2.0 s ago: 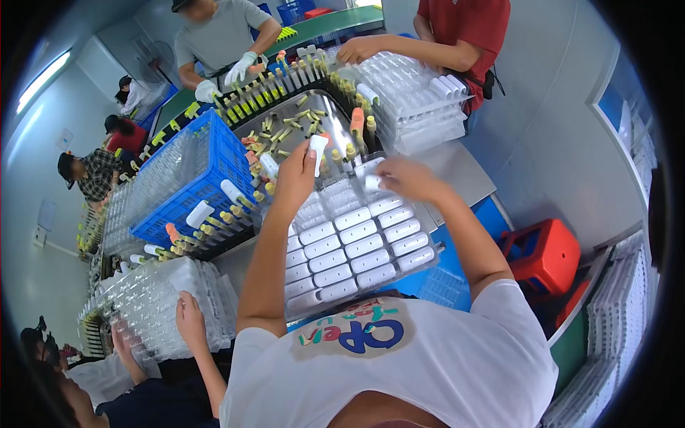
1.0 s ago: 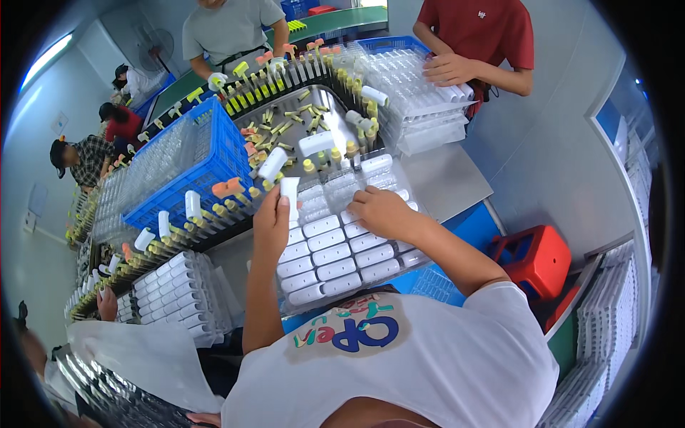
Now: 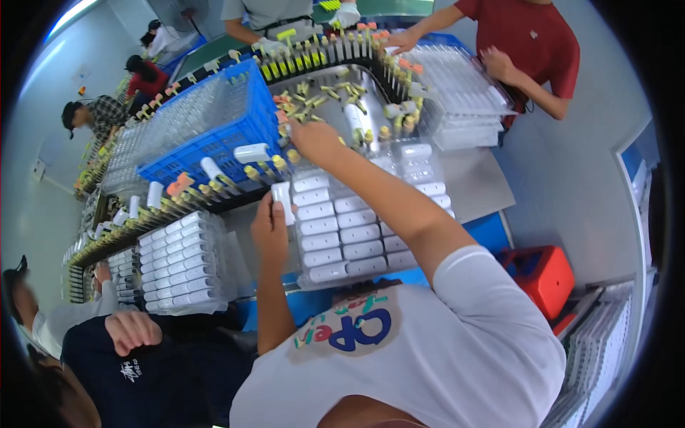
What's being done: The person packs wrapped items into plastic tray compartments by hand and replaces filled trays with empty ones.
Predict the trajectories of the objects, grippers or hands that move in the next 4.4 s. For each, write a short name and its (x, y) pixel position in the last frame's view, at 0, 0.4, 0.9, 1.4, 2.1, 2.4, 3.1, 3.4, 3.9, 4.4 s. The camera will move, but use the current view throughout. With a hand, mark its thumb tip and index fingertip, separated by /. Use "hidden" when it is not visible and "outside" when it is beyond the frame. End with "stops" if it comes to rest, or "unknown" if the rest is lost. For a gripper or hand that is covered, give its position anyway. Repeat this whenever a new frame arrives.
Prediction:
white plastic shell: (283, 201) (302, 164) (307, 131) (256, 145) hidden hidden hidden hidden hidden hidden
white plastic shell: (290, 127) (259, 150) hidden hidden hidden hidden hidden hidden hidden hidden
white plastic shell: (351, 203) (351, 203) (394, 160) (346, 116) (320, 126) (320, 126) hidden hidden hidden hidden
white plastic shell: (310, 183) (310, 183) (310, 183) (310, 183) (317, 181) (303, 174) (319, 135) (333, 119) (286, 136) (232, 151)
white plastic shell: hidden hidden hidden hidden (347, 218) (403, 114) hidden hidden hidden hidden
white plastic shell: hidden hidden hidden hidden hidden (392, 211) (392, 211) (387, 212) (436, 114) (366, 111)
left hand: (278, 202)/(278, 192) (301, 174)/(295, 156) (307, 132)/(310, 122) (255, 151)/(250, 142) (310, 184)/(309, 177) (296, 180)/(293, 166) (310, 150)/(307, 128) (327, 123)/(334, 112) (286, 142)/(282, 133) (235, 154)/(224, 140)
right hand: (296, 138)/(296, 123) (363, 205)/(361, 196) (403, 168)/(398, 154) (345, 128)/(343, 113) (359, 219)/(356, 208) (406, 116)/(410, 103) (395, 197)/(387, 188) (401, 215)/(394, 202) (440, 116)/(442, 109) (373, 118)/(373, 101)

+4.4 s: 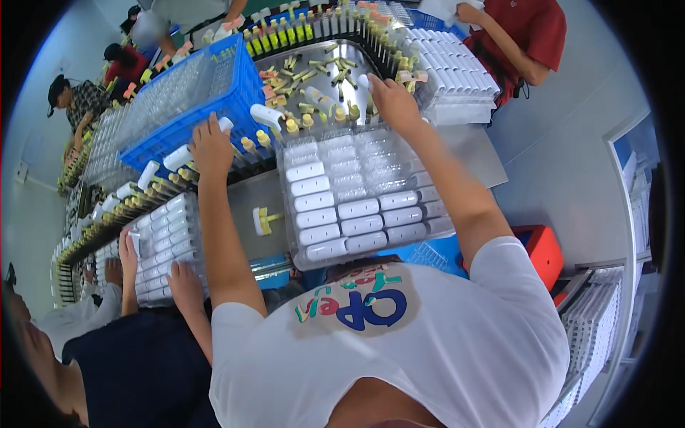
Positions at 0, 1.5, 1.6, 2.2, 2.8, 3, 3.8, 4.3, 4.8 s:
white plastic shell: (305, 171) (283, 173) (295, 164) (337, 92) (273, 114) (246, 120) hidden hidden hidden
white plastic shell: (398, 200) (303, 105) (308, 103) hidden hidden hidden hidden hidden hidden
white plastic shell: (402, 217) (402, 217) (402, 217) (414, 194) (369, 88) (340, 90) hidden hidden hidden
white plastic shell: (311, 186) (311, 186) (311, 186) (311, 186) (311, 186) (311, 186) (324, 134) (291, 104) (251, 115)
white plastic shell: (359, 209) (359, 209) (359, 209) (359, 209) (359, 209) (359, 209) (398, 163) (413, 160) (369, 73)
left hand: (226, 129)/(214, 115) (285, 176)/(286, 158) (284, 171)/(287, 153) (329, 97)/(333, 86) (272, 124)/(265, 115) (247, 128)/(237, 120) (318, 145)/(313, 134) (289, 96)/(281, 97) (253, 119)/(241, 115)
right hand: (372, 93)/(373, 77) (326, 122)/(324, 107) (335, 153)/(330, 139) (420, 201)/(414, 188) (368, 99)/(366, 81) (350, 104)/(344, 86) (403, 166)/(396, 155) (417, 159)/(410, 151) (374, 79)/(367, 65)

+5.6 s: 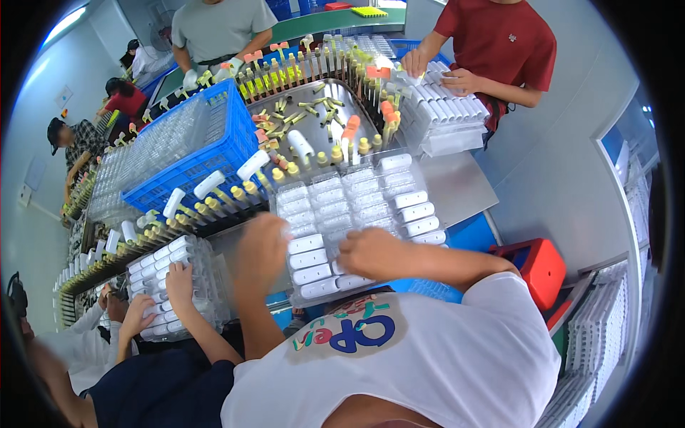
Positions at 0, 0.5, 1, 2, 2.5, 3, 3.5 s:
white plastic shell: (305, 244) (306, 238) (274, 140) (294, 157) (284, 148) (233, 168) hidden
white plastic shell: (342, 265) (361, 239) (397, 187) hidden hidden hidden hidden
white plastic shell: (393, 266) (393, 266) (393, 266) (385, 272) (397, 260) (362, 122) (313, 140)
left hand: (288, 239)/(285, 224) (300, 246)/(297, 231) (273, 143)/(265, 138) (293, 153)/(288, 152) (281, 153)/(277, 144) (233, 173)/(226, 166) (209, 190)/(197, 176)
right hand: (353, 269)/(349, 259) (369, 245)/(363, 229) (400, 185)/(397, 174) (381, 274)/(382, 266) (399, 269)/(393, 250) (370, 122)/(361, 111) (336, 154)/(325, 133)

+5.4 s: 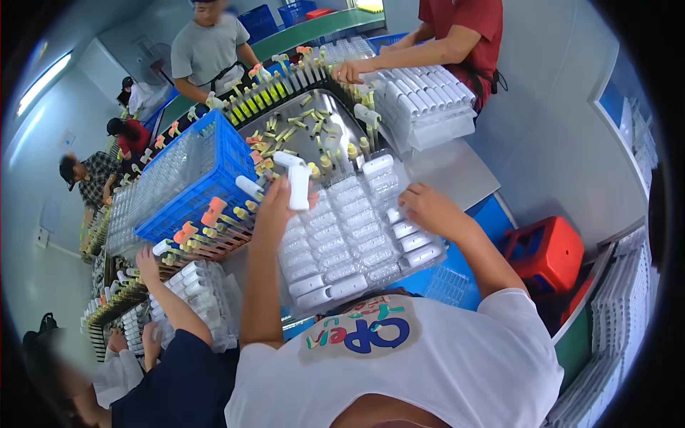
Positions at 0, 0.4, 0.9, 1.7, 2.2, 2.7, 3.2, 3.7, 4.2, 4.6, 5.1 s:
white plastic shell: (299, 187) (277, 138) (240, 174) (190, 222) hidden hidden hidden hidden hidden hidden hidden
white plastic shell: (397, 214) (400, 207) (405, 187) (334, 131) (289, 162) hidden hidden hidden hidden hidden hidden
white plastic shell: (407, 228) (407, 228) (407, 228) (407, 228) (407, 228) (408, 176) (332, 135) hidden hidden hidden hidden
white plastic shell: (306, 286) (306, 286) (306, 286) (306, 286) (306, 286) (302, 273) (282, 261) (303, 159) (271, 166) (252, 175) (213, 206)
white plastic shell: (415, 242) (415, 242) (415, 242) (415, 242) (415, 242) (415, 242) (415, 242) (415, 242) (411, 242) (415, 237) (377, 105)
left hand: (283, 180)/(299, 174) (276, 145)/(273, 139) (241, 176)/(236, 181) (200, 223)/(193, 228) (289, 279)/(287, 270) (298, 284)/(297, 270) (269, 257)/(279, 245) (300, 156)/(298, 149) (271, 164)/(264, 161) (253, 180)/(245, 173) (223, 211)/(205, 199)
right hand: (411, 216)/(406, 206) (410, 211)/(408, 199) (415, 190)/(412, 181) (348, 136)/(348, 123) (405, 206)/(395, 200) (418, 181)/(412, 170) (336, 144)/(333, 127) (408, 225)/(402, 217) (426, 245)/(418, 233) (429, 238)/(421, 224) (384, 108)/(382, 99)

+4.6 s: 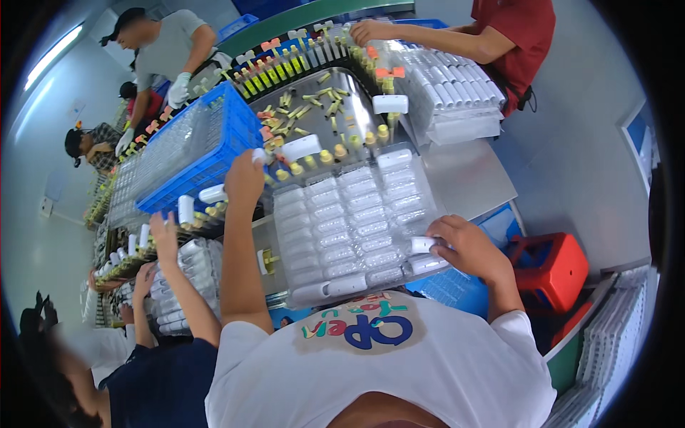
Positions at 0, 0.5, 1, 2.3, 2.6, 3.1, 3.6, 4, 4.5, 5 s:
white plastic shell: (258, 156) (214, 187) hidden hidden hidden hidden hidden hidden hidden hidden
white plastic shell: (424, 245) (401, 93) (340, 123) hidden hidden hidden hidden hidden hidden hidden
white plastic shell: (310, 293) (310, 293) (317, 288) (335, 132) (324, 128) (273, 150) (228, 175) (200, 190) hidden hidden
white plastic shell: (347, 285) (347, 285) (347, 285) (423, 226) (442, 187) (376, 98) (310, 153) (266, 169) (261, 165) hidden
white plastic shell: (428, 263) (428, 263) (428, 263) (428, 263) (428, 263) (428, 263) (428, 263) (423, 265) (417, 267) (440, 240)
left hand: (258, 161)/(251, 152) (225, 192)/(207, 179) (315, 297)/(312, 278) (339, 125)/(329, 122) (327, 132)/(314, 127) (277, 157)/(266, 148) (232, 179)/(221, 173) (203, 192)/(190, 189) (338, 175)/(337, 160) (390, 162)/(388, 148)
right hand: (438, 248)/(433, 232) (408, 97)/(407, 87) (356, 136)/(348, 117) (429, 234)/(426, 214) (448, 190)/(445, 171) (391, 101)/(375, 90) (330, 142)/(305, 146) (288, 161)/(263, 158) (434, 273)/(425, 260) (445, 254)/(444, 234)

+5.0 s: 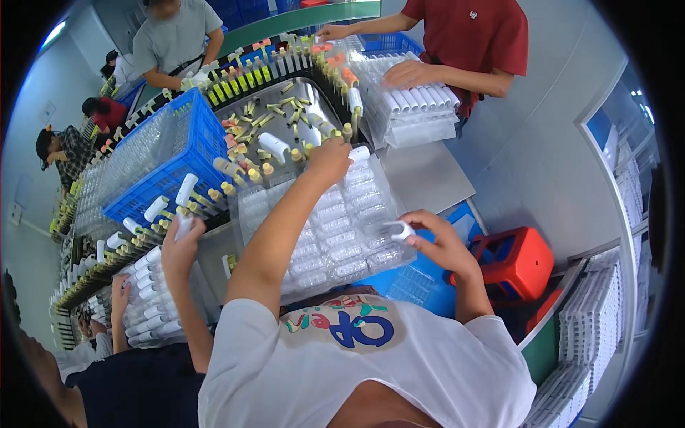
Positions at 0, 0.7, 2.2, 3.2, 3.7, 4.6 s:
white plastic shell: (400, 229) (255, 131) (143, 216) hidden hidden hidden
white plastic shell: (359, 155) (226, 182) (192, 296) (345, 111) (277, 153) hidden
left hand: (350, 164)/(348, 151) (224, 194)/(216, 174) (203, 307)/(187, 291) (269, 247)/(246, 224) (258, 247)/(237, 229) (231, 232)/(234, 230)
right hand: (407, 242)/(404, 224) (253, 137)/(257, 130) (130, 212)/(133, 192) (355, 119)/(356, 100) (296, 149)/(274, 142) (412, 224)/(409, 210)

